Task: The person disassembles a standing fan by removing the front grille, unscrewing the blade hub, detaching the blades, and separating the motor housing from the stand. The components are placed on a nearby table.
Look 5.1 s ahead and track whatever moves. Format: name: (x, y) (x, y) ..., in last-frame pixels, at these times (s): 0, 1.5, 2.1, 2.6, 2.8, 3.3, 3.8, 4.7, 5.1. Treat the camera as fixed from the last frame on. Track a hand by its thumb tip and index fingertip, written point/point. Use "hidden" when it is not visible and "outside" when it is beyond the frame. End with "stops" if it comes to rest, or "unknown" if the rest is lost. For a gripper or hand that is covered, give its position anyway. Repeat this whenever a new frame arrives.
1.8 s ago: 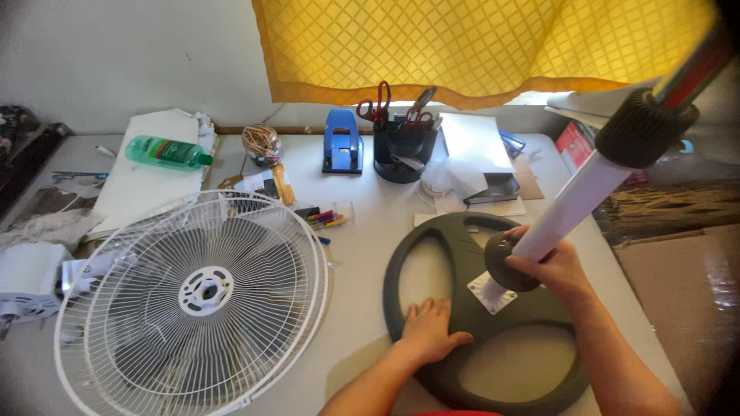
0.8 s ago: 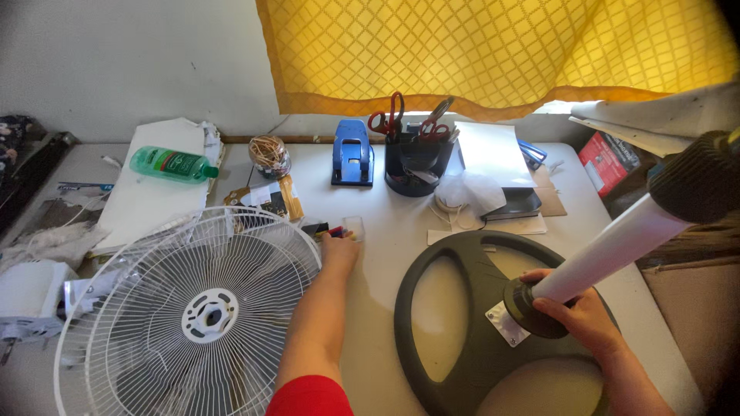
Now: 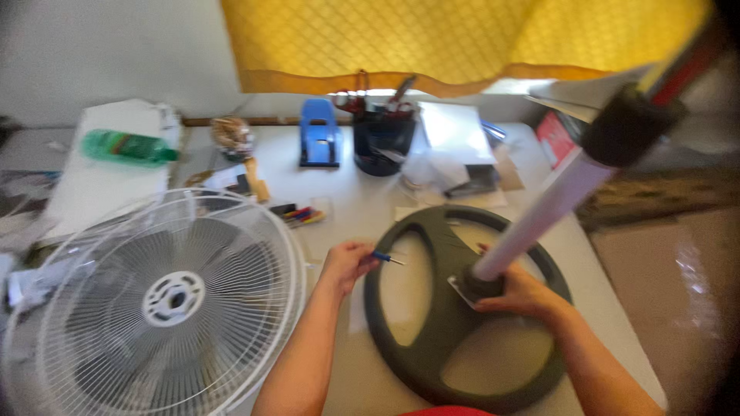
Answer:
fan stand with round dark base and white pole: (468, 291) (492, 301) (485, 300) (482, 304) (484, 302) (492, 305) (496, 309) (491, 305) (490, 305)
small blue screwdriver: (385, 257) hidden (455, 285) (454, 276) (453, 273) (452, 265) (457, 290) (469, 295) (467, 295)
dark cone-shaped pole cover: (482, 283) (494, 250) stops
left hand: (369, 249)/(370, 248) (444, 276)/(447, 278) (440, 273)/(440, 275) (452, 279)/(450, 279) (448, 275)/(443, 276) (436, 264)/(431, 258) (453, 293)/(452, 281) (455, 294)/(458, 283) (457, 283)/(450, 280)
right hand: (478, 307)/(479, 245) (510, 247)/(498, 226) (512, 249)/(502, 225) (514, 249)/(503, 226) stops

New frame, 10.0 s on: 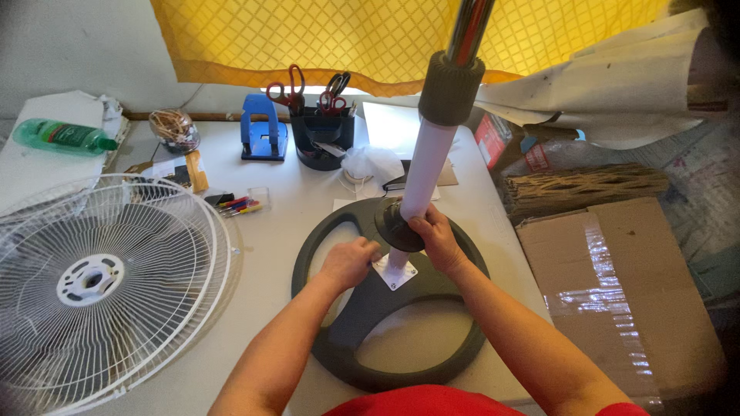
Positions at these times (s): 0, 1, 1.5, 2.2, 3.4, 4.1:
small blue screwdriver: (389, 273) (389, 269) (377, 285) (383, 264) (369, 277) (376, 157)
dark cone-shaped pole cover: (404, 225) (403, 227) (402, 227) (405, 226) (400, 262) (434, 133)
left hand: (374, 259)/(371, 256) (384, 261)/(376, 265) (366, 268)/(375, 268) (376, 256)/(374, 251) (378, 281)/(367, 275) (409, 152)/(392, 151)
right hand: (412, 219)/(404, 203) (411, 221)/(403, 204) (412, 221)/(403, 203) (414, 221)/(404, 202) (399, 285)/(411, 238) (426, 172)/(477, 89)

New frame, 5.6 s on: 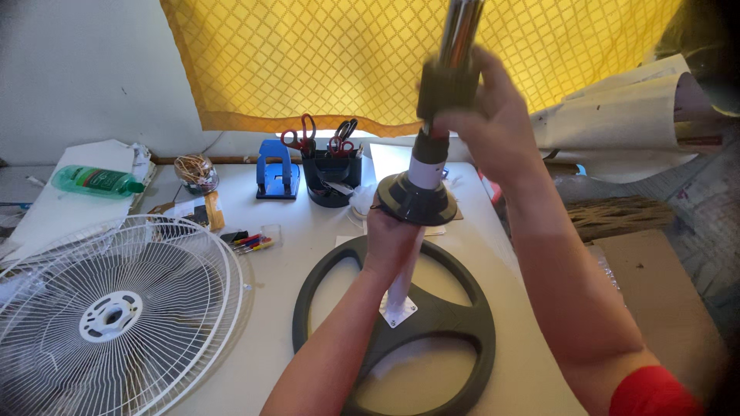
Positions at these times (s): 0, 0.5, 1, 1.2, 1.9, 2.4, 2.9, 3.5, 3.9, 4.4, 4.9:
small blue screwdriver: hidden hidden (331, 33) (344, 107) (368, 238) (376, 283) (379, 288) (383, 295) (385, 298) (386, 302) (388, 306)
dark cone-shaped pole cover: (417, 198) (409, 161) (425, 9) (244, 125) (263, 253) (269, 258) stops
dark ribbed locking collar: (447, 92) (535, 20) (388, 96) (329, 126) (294, 259) (300, 260) stops
left hand: (431, 208)/(413, 182) (414, 168)/(380, 158) (349, 5)/(334, 10) (231, 116)/(220, 122) (281, 276)/(273, 278) (382, 291)/(371, 292) (381, 322)/(379, 318) (388, 304)/(387, 295) (389, 301)/(389, 299) (392, 307)/(393, 299) (390, 321)/(390, 305)
right hand: (437, 119)/(451, 43) (518, 76)/(519, 48) unknown

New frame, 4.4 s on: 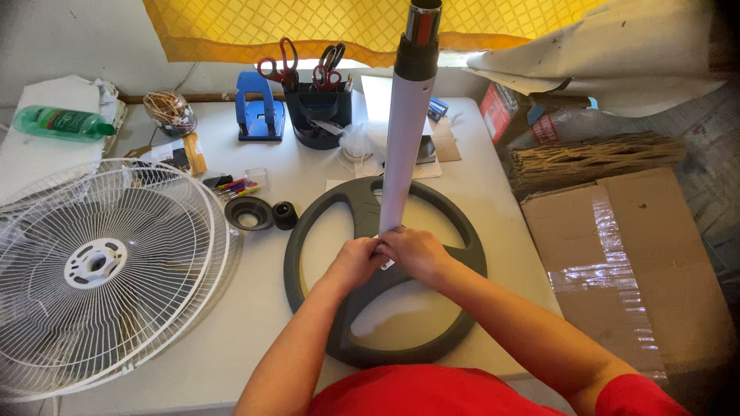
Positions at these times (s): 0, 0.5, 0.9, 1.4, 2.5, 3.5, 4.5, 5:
fan stand with round dark base and white pole: (386, 252) (386, 252) (386, 252) (386, 252) (388, 249) (391, 203) (375, 211) (383, 227)
small blue screwdriver: (379, 256) (381, 261) (390, 259) (401, 256) (368, 251) hidden hidden hidden
left hand: (385, 261)/(386, 252) (384, 274)/(383, 258) (384, 267)/(380, 260) (381, 260)/(375, 254) (371, 253)/(371, 246) (417, 114)/(388, 110) (385, 122)/(355, 126) (396, 159)/(370, 159)
right hand: (382, 249)/(387, 245) (384, 253)/(381, 242) (393, 251)/(384, 241) (405, 255)/(400, 246) (385, 255)/(382, 241) (407, 250)/(395, 247) (390, 239)/(374, 236) (452, 250)/(444, 251)

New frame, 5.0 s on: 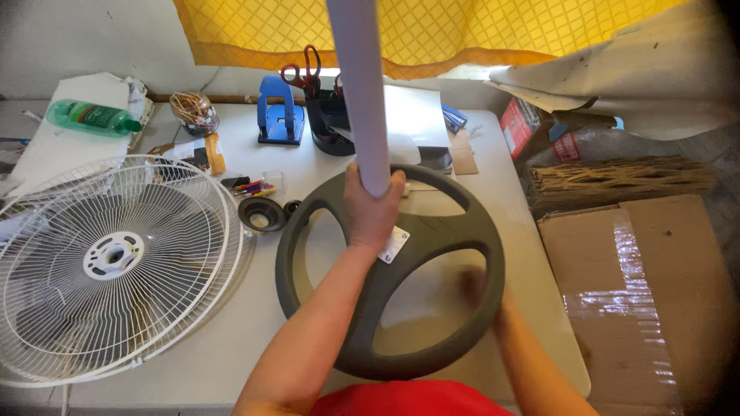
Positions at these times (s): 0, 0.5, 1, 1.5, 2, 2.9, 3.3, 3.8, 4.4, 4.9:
fan stand with round dark base and white pole: (385, 240) (401, 247) (393, 250) (391, 251) (386, 261) stops
small blue screwdriver: hidden hidden hidden hidden (384, 203) (422, 243) (417, 251) (412, 250) stops
left hand: (402, 173)/(375, 171) (419, 189)/(394, 188) (414, 189)/(389, 186) (412, 190)/(386, 188) (420, 214)/(390, 203) (399, 264)/(374, 248) (405, 264)/(387, 241) stops
right hand: (457, 264)/(449, 265) (399, 269)/(404, 261) (396, 269)/(394, 259) (397, 272)/(397, 261) (418, 263)/(414, 251) (433, 234)/(433, 227) (422, 240)/(422, 236) (416, 240)/(416, 236) (417, 236)/(418, 218) (410, 250)/(405, 242)

